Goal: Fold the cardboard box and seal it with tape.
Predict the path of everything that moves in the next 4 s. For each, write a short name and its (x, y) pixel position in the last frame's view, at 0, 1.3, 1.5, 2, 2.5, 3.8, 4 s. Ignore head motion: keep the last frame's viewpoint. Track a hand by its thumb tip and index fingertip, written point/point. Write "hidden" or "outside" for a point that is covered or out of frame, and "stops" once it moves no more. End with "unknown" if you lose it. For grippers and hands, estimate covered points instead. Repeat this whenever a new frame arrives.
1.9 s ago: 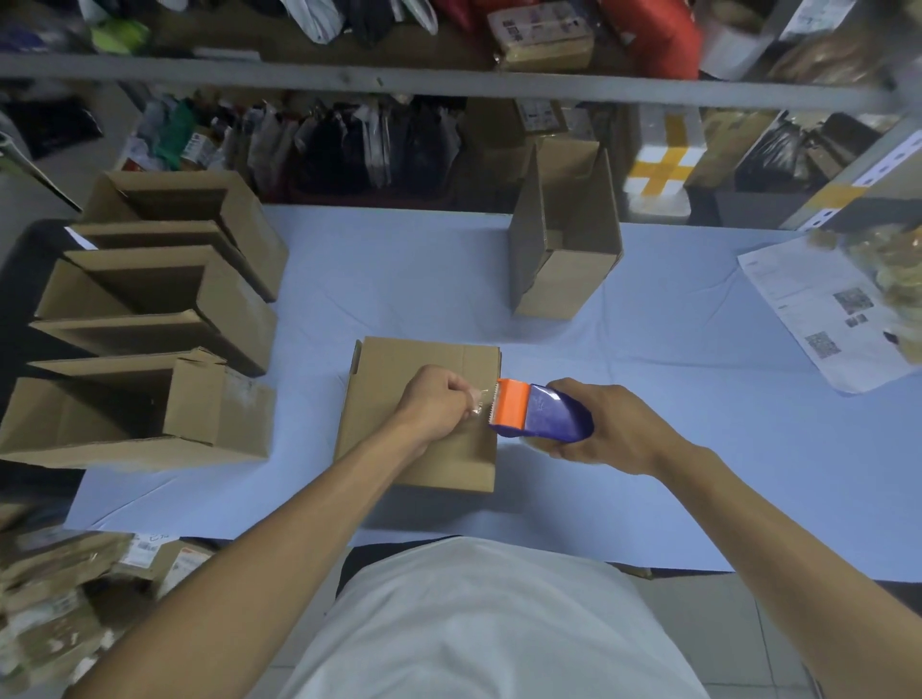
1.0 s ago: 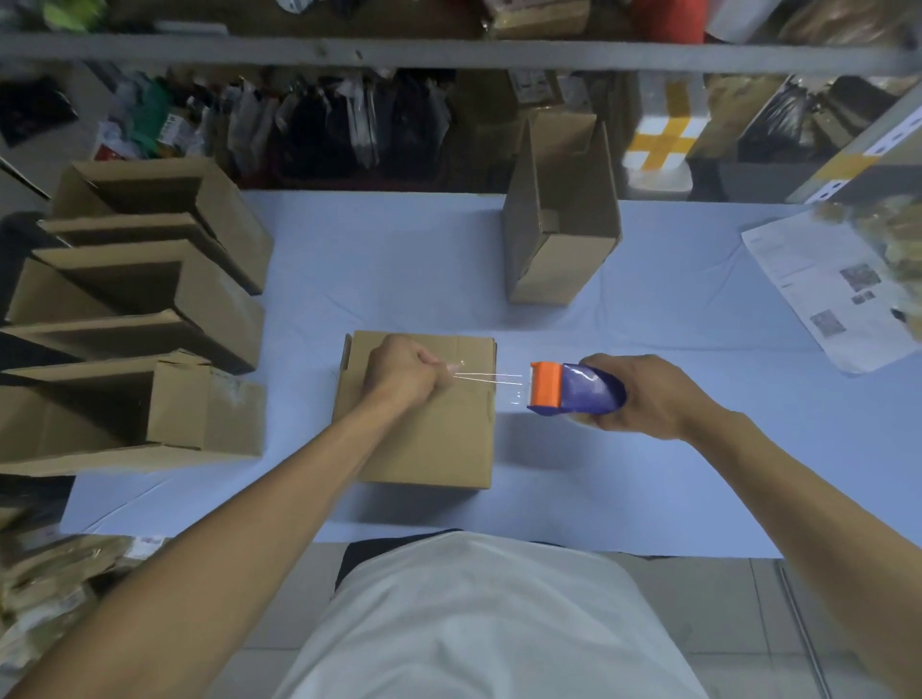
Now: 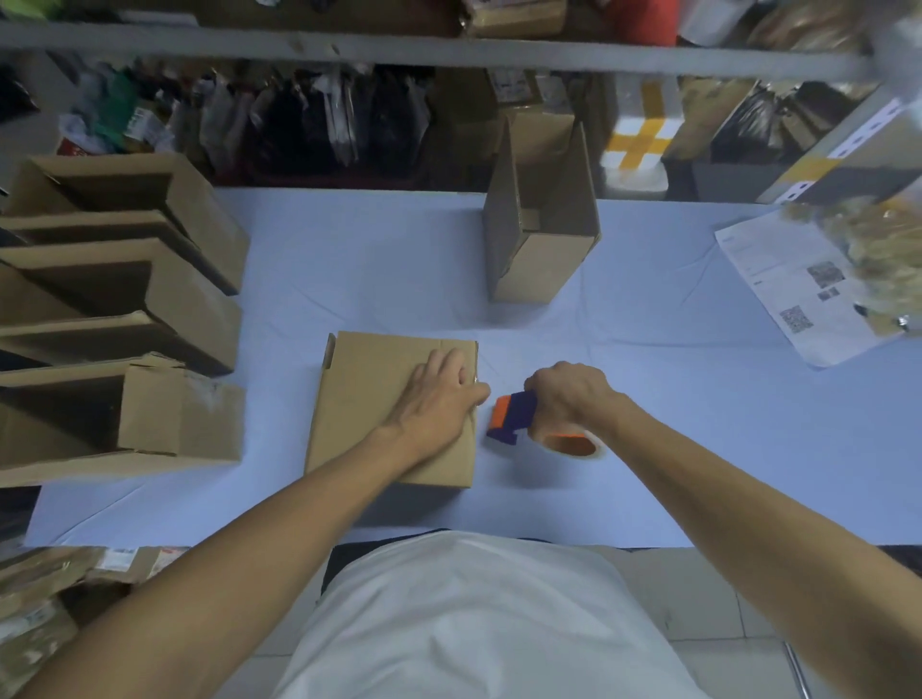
orange and blue tape dispenser: (536, 419) (559, 419) (549, 423) (517, 423) (537, 420) (537, 448) (525, 448)
left hand: (465, 402)/(465, 404) (434, 402)/(434, 410) (436, 404)/(416, 407) (460, 392)/(444, 392) (456, 415)/(482, 419) (426, 435)/(427, 443) (419, 430)/(409, 432)
right hand: (539, 427)/(540, 408) (563, 447)/(560, 402) (555, 452)/(552, 409) (529, 451)/(525, 410) (545, 446)/(545, 415) (540, 477)/(537, 429) (531, 478)/(524, 429)

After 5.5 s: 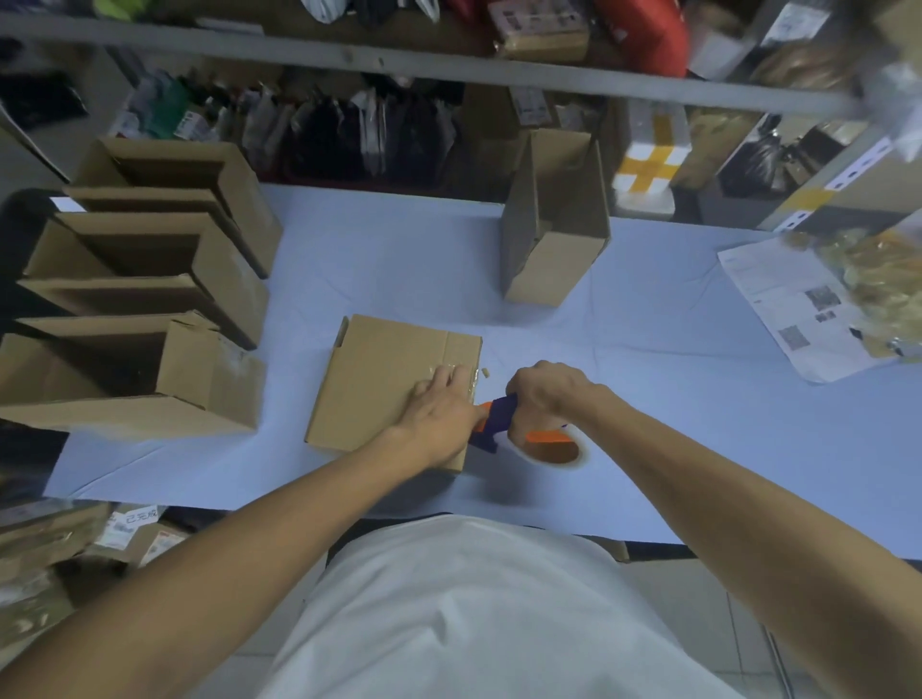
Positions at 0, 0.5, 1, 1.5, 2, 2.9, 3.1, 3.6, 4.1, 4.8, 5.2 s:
brown cardboard box: (395, 391) (393, 392) (375, 384) (375, 363) (365, 350) (402, 340) (391, 327) (407, 348) (390, 402) (447, 440) (449, 439)
orange and blue tape dispenser: (521, 424) (531, 383) stops
left hand: (480, 412)/(481, 423) (482, 431)/(470, 437) (433, 452)/(435, 408) (373, 335)/(362, 330) (341, 318)/(339, 304) (387, 395)/(367, 287) (386, 362)/(355, 281) (359, 364)/(326, 310) (432, 407)/(421, 348) (412, 366)/(416, 368) (420, 360)/(418, 358)
right hand: (517, 437)/(525, 420) (534, 393)/(544, 377) (457, 408)/(427, 363) (388, 324)/(398, 307) (367, 319)/(375, 297) (389, 290)/(387, 294) (417, 266)/(432, 245) (431, 357)/(469, 307) (442, 364)/(443, 344) (438, 363)/(439, 358) (450, 353)/(451, 361)

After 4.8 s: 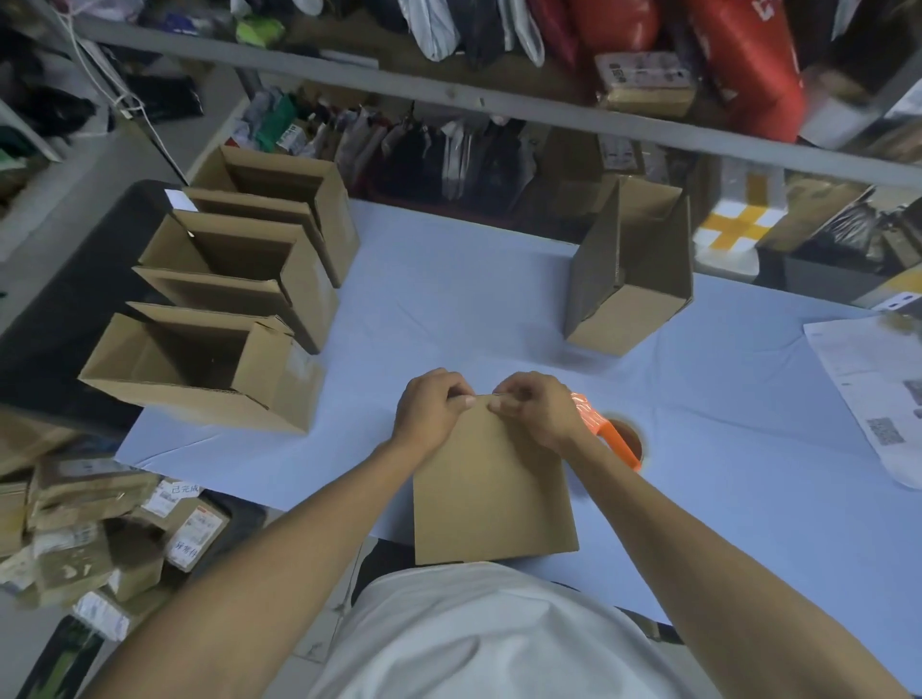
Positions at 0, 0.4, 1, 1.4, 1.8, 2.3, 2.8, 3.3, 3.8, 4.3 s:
brown cardboard box: (493, 480) (494, 479) (495, 487) (473, 456) (471, 423) (455, 402) stops
orange and blue tape dispenser: (606, 437) (606, 437) (606, 437) (606, 437) (606, 437) (588, 413) (608, 414) (612, 424) (617, 421) (590, 427)
left hand: (468, 399)/(472, 402) (476, 394)/(475, 392) (469, 404)/(481, 403) (525, 428)/(502, 403) (511, 489)/(514, 393) (491, 410)/(508, 396) (546, 397)/(556, 400) (508, 395)/(504, 399) (503, 392)/(496, 392) (544, 407)/(525, 405)
right hand: (495, 400)/(496, 395) (508, 392)/(507, 400) (508, 403)/(512, 412) (544, 401)/(551, 421) (557, 418)/(567, 438) (616, 432)/(600, 390) (578, 448)/(600, 412) (593, 463)/(604, 423) (601, 454)/(613, 424) (578, 452)/(590, 435)

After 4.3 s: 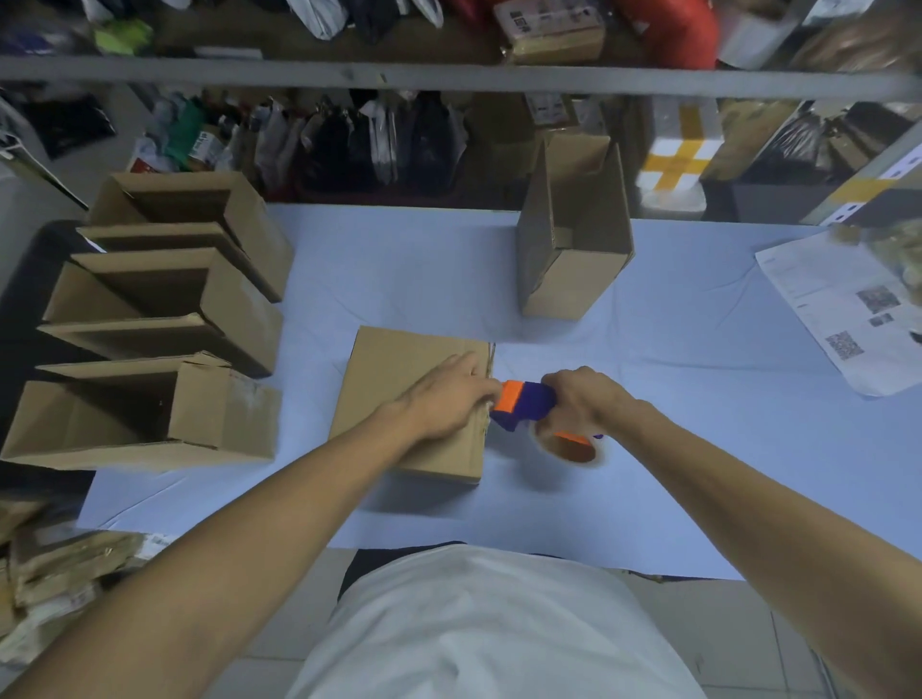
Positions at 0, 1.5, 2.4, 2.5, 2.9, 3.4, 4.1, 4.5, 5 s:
orange and blue tape dispenser: (539, 412) (534, 434) (539, 428) (533, 427) (554, 456) (547, 463) (556, 407) (567, 423) (567, 423)
left hand: (499, 393)/(480, 395) (490, 409)/(492, 423) (491, 406)/(494, 424) (483, 409)/(485, 422) (465, 434)/(451, 443) (451, 429)/(409, 417) (480, 452)/(495, 430) (471, 459)/(467, 438) (394, 396)/(397, 387)
right hand: (544, 429)/(554, 409) (545, 463)/(548, 430) (539, 464)/(541, 415) (529, 461)/(531, 412) (545, 490)/(556, 446) (552, 494)/(560, 455) (562, 423)/(571, 405) (497, 411)/(466, 354) (432, 384)/(430, 368)

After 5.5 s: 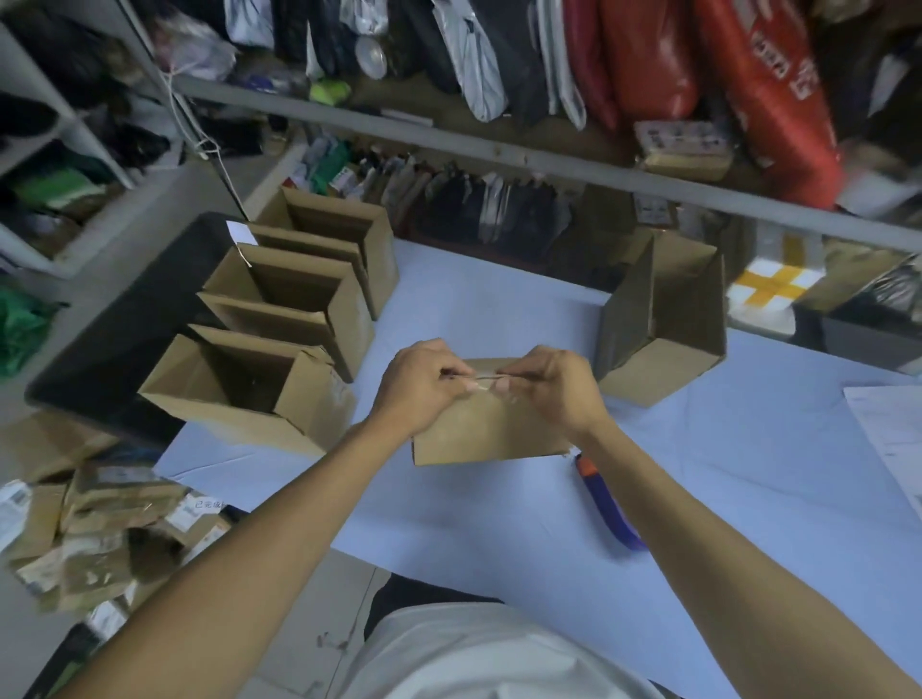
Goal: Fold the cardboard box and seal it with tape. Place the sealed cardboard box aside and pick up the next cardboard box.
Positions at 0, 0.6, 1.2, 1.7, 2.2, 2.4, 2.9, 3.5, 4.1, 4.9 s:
brown cardboard box: (488, 415) (491, 402) (525, 427) (484, 316) (489, 287) (478, 287) stops
brown cardboard box: (661, 319) (661, 319) (661, 319) (661, 319) (661, 319) (655, 325) (666, 315) (640, 364) (538, 400) (477, 449)
left hand: (476, 383)/(474, 374) (471, 359)/(463, 365) (502, 435)/(466, 389) (445, 308)/(421, 262) (497, 254)/(474, 208) (609, 290)/(603, 240) (663, 355)/(674, 284) (632, 407)/(643, 323) (527, 375)/(504, 308) (458, 430)/(435, 380)
right hand: (500, 380)/(498, 374) (505, 360)/(500, 360) (564, 419)/(593, 376) (524, 319)/(546, 297) (543, 287)/(565, 256) (669, 275)/(700, 259) (656, 354)/(719, 322) (629, 376)/(745, 356) (612, 383)/(623, 369) (519, 470)/(531, 437)

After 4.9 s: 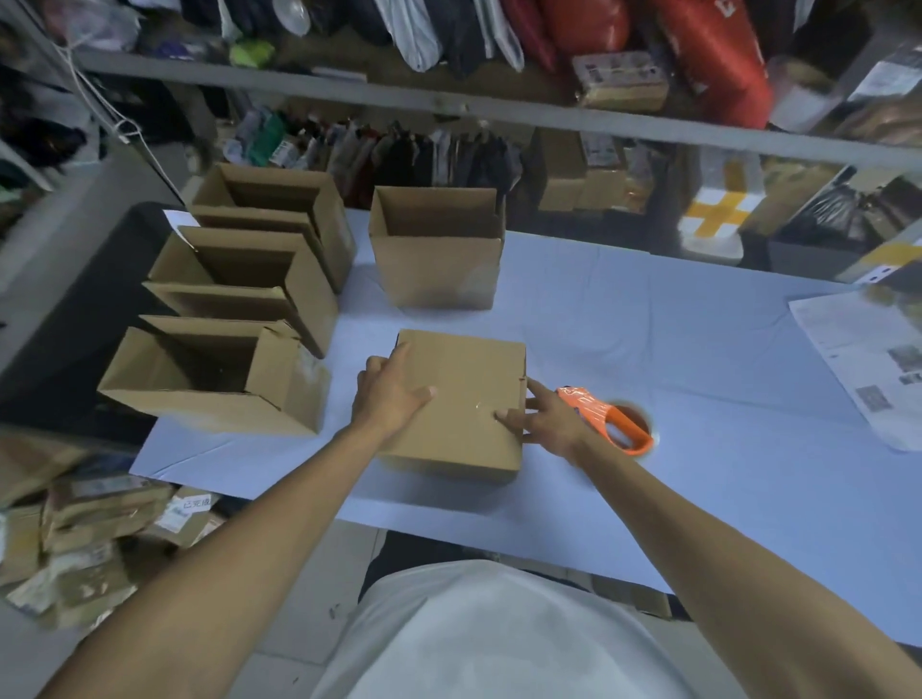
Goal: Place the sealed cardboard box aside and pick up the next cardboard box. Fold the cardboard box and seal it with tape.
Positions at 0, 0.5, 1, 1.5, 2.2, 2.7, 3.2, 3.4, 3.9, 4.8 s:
brown cardboard box: (455, 404) (464, 451) (482, 473) (482, 474) (461, 389) stops
orange and blue tape dispenser: (606, 421) (606, 421) (606, 421) (606, 421) (585, 413) (578, 392) (580, 392) (575, 390) (614, 411) (592, 427)
left hand: (434, 385)/(404, 340) (485, 433)/(484, 360) (481, 398)/(477, 388) (478, 387)/(472, 390) (516, 429)/(508, 374) (525, 364)/(526, 367) (530, 381)/(540, 373) (523, 385)/(532, 375) (496, 372)/(496, 363) (536, 390)/(513, 379)
right hand: (497, 414)/(505, 383) (499, 383)/(483, 375) (488, 399)/(491, 398) (494, 388)/(493, 395) (574, 420)/(600, 406) (565, 420)/(584, 385) (575, 427)/(582, 383) (567, 424)/(575, 381) (609, 440)/(619, 404) (584, 434)/(591, 422)

